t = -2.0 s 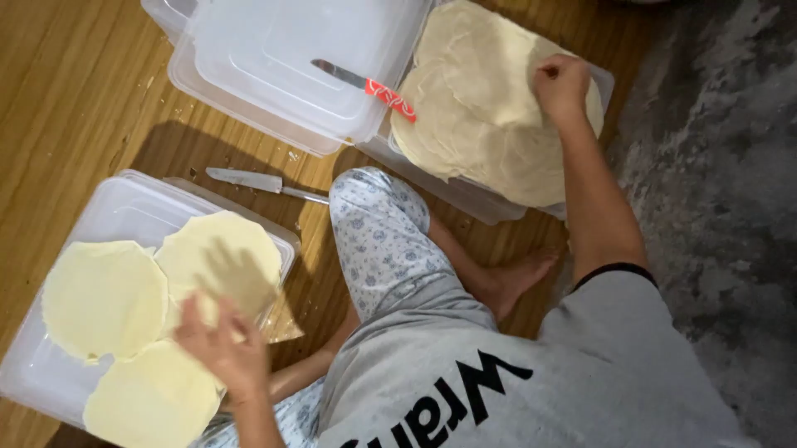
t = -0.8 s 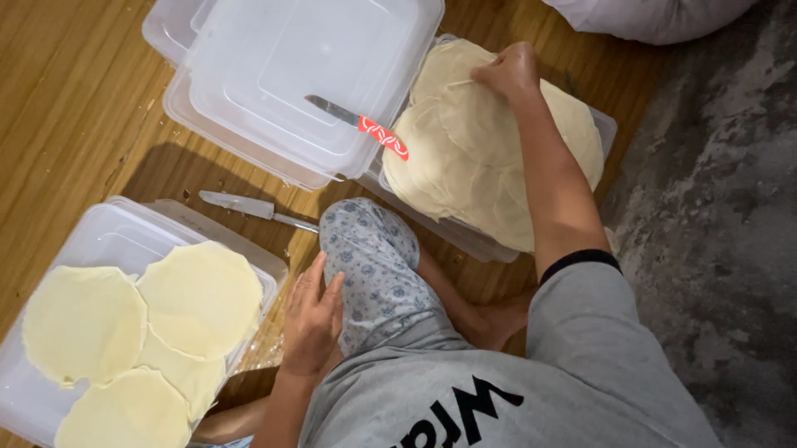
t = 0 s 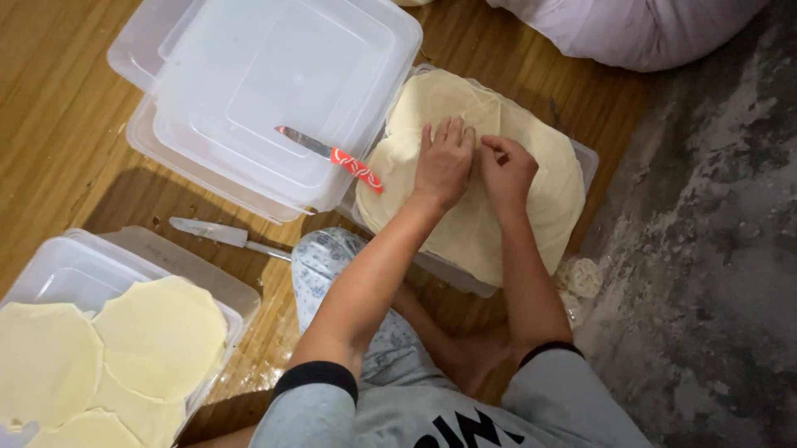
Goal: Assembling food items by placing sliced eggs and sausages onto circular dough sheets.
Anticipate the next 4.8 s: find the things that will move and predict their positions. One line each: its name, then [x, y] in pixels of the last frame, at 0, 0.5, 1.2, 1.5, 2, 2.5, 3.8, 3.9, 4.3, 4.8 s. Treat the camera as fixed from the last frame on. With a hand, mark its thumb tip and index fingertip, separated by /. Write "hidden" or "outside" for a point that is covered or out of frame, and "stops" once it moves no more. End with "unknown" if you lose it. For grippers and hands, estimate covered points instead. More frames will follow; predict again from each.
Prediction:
round dough sheet: [477, 164] [488, 163] [478, 178] [462, 200] [421, 258] [233, 404] outside outside outside outside
left hand: [466, 158]/[469, 130] [475, 158]/[480, 147] [446, 191]/[454, 182] [424, 218]/[438, 208] [390, 274]/[410, 258] [176, 416]/[186, 413] outside outside outside outside
right hand: [487, 148]/[484, 139] [491, 163]/[523, 113] [480, 202]/[481, 194] [465, 230]/[463, 219] [452, 286]/[448, 273] [240, 360]/[241, 373] outside outside outside outside

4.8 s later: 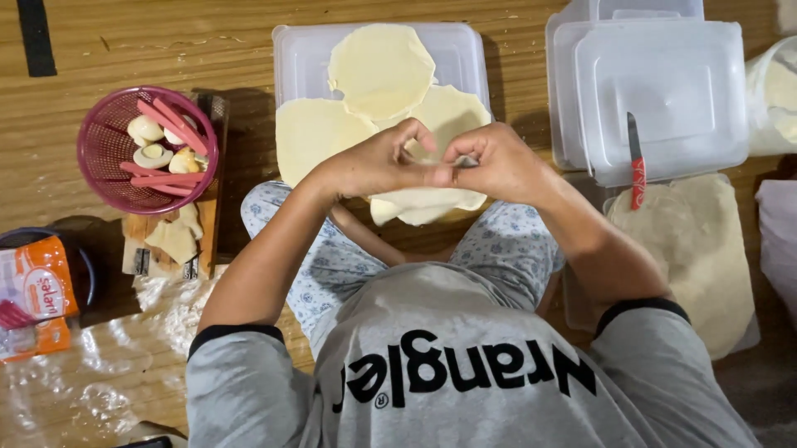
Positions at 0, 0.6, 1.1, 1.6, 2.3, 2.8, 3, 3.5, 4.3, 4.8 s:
round dough sheet: [427, 202] [463, 162] [466, 146] [471, 19] [453, 68] stops
left hand: [447, 178]/[436, 153] [411, 176]/[423, 147] [423, 120]/[436, 99] [421, 6]/outside [426, 108]/[433, 76] [451, 115]/[448, 74] [462, 105]/[458, 69] [569, 254]/[575, 253] [578, 294]/[583, 296] [577, 297]/[582, 299]
right hand: [436, 176]/[443, 176] [500, 159]/[510, 143] [521, 127]/[525, 111] [515, 7]/outside [493, 96]/[487, 78] [531, 141]/[529, 123] [617, 203]/[617, 197] [775, 310]/[778, 326] [735, 305]/[724, 303] [747, 299]/[744, 300]

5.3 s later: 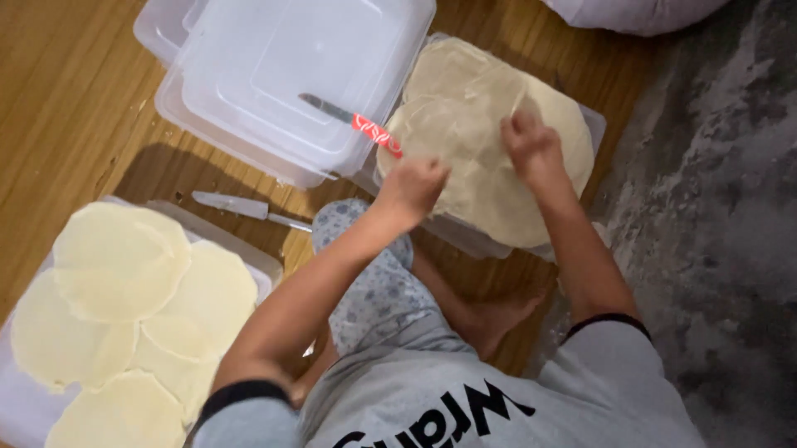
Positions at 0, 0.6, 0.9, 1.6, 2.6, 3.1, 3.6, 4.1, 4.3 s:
round dough sheet: [501, 131] [490, 140] [482, 153] [272, 321] outside [176, 410] outside outside outside
left hand: [439, 181]/[440, 179] [489, 122]/[486, 122] [466, 135]/[465, 138] [204, 399]/[158, 414] outside outside outside outside outside
right hand: [508, 119]/[515, 118] [499, 139]/[512, 129] [501, 168]/[496, 158] [279, 274]/[273, 266] outside outside outside outside outside

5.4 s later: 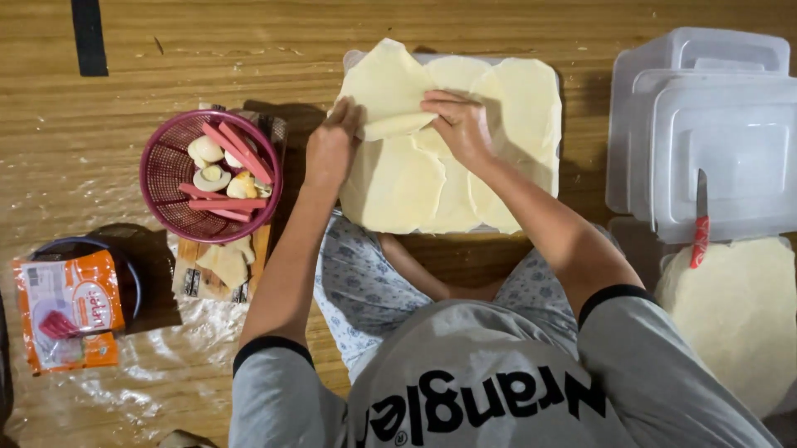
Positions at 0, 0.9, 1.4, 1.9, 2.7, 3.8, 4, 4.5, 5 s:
round dough sheet: [387, 95] [380, 109] stops
red-handled knife: [701, 218] [701, 218] [701, 218] [725, 215] hidden [533, 202] [461, 218] [430, 224] [395, 229]
boiled egg half: [212, 178] [212, 178] [212, 178] [212, 178] [212, 178] [189, 175] [279, 190] [395, 202] [377, 211]
left hand: [357, 129]/[357, 104] [364, 152]/[355, 118] [376, 64]/[373, 61] [372, 69]/[366, 61] [212, 213]/[210, 192] [192, 174]/[152, 160] [278, 185]/[274, 164] [396, 201]/[391, 179] [375, 224]/[371, 196]
right hand: [437, 119]/[422, 107] [423, 174]/[424, 130] [550, 237]/[553, 227] [728, 226]/[735, 215] [742, 217]/[731, 209] [516, 215]/[512, 198] [447, 220]/[431, 214] [429, 227]/[419, 203] [394, 242]/[390, 215]

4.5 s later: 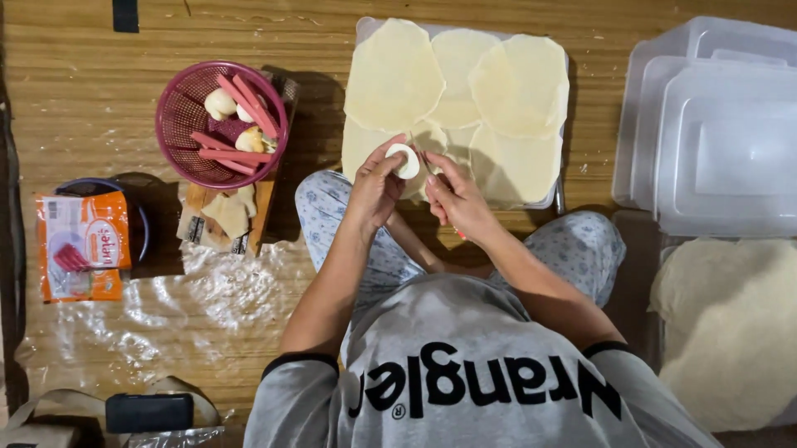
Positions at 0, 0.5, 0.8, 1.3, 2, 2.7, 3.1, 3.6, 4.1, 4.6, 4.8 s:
red-handled knife: [435, 184] [400, 187] [399, 195] [397, 196] [405, 164] [420, 165] [443, 164] [395, 197] [392, 199] [398, 183] [420, 133]
boiled egg half: [402, 161] [385, 171] [382, 177] [382, 180] [342, 172] [357, 165] [351, 160] [372, 178] [374, 181] [374, 170] [359, 146]
boiled egg slice: hidden hidden hidden hidden [367, 153] [379, 163] stops
left hand: [402, 155]/[400, 136] [381, 179]/[380, 153] [377, 185]/[377, 161] [376, 188]/[375, 165] [346, 154]/[344, 153] [367, 163]/[369, 159] [367, 165]/[353, 146] [369, 192]/[376, 156] [375, 192]/[376, 161] [374, 177]/[376, 152] [363, 143]/[361, 126]
right hand: [432, 178]/[424, 156] [397, 192]/[396, 168] [394, 195]/[393, 170] [393, 196]/[387, 168] [385, 169]/[368, 142] [401, 171]/[387, 158] [429, 164]/[412, 141] [384, 197]/[378, 168] [387, 198]/[379, 173] [391, 179]/[376, 150] [403, 136]/[387, 109]

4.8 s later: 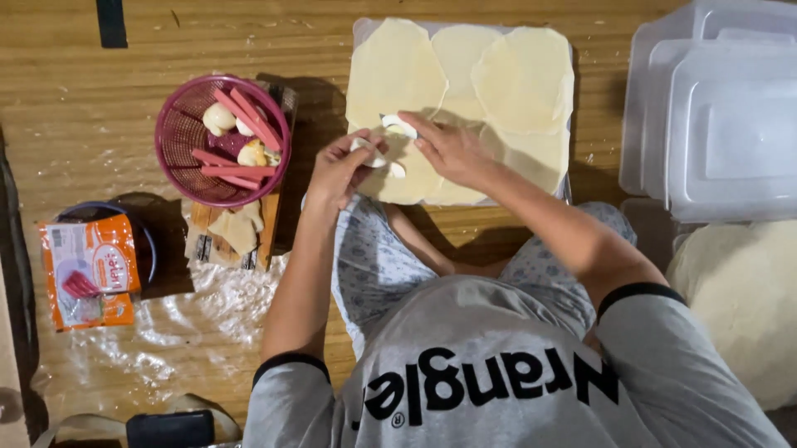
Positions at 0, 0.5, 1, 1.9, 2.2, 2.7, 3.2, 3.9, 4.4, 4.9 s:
red-handled knife: [430, 134] [433, 100] [440, 102] [424, 182] [431, 182] [474, 149] [512, 101] [526, 102] [487, 158] [461, 183]
boiled egg half: [367, 152] [368, 104] [369, 106] [397, 164] [401, 165] [442, 147] hidden hidden [434, 140] [441, 166]
boiled egg slice: [400, 126] [395, 103] stops
boiled egg slice: hidden hidden hidden hidden hidden [457, 135] [478, 96] [484, 98] [475, 94] [475, 94]
left hand: [373, 149]/[369, 132] [375, 102]/[378, 97] [377, 106]/[380, 106] [401, 174]/[403, 141] [406, 174]/[406, 146] [446, 147]/[445, 134] [455, 98]/[459, 87] [453, 98]/[452, 102] [430, 151]/[433, 123] [448, 172]/[452, 143]
right hand: [416, 141]/[397, 114] [412, 110]/[403, 92] [428, 114]/[410, 101] [413, 185]/[402, 151] [420, 179]/[406, 146] [469, 153]/[455, 127] [494, 108]/[482, 86] [511, 107]/[489, 86] [483, 160]/[473, 135] [460, 186]/[448, 162]

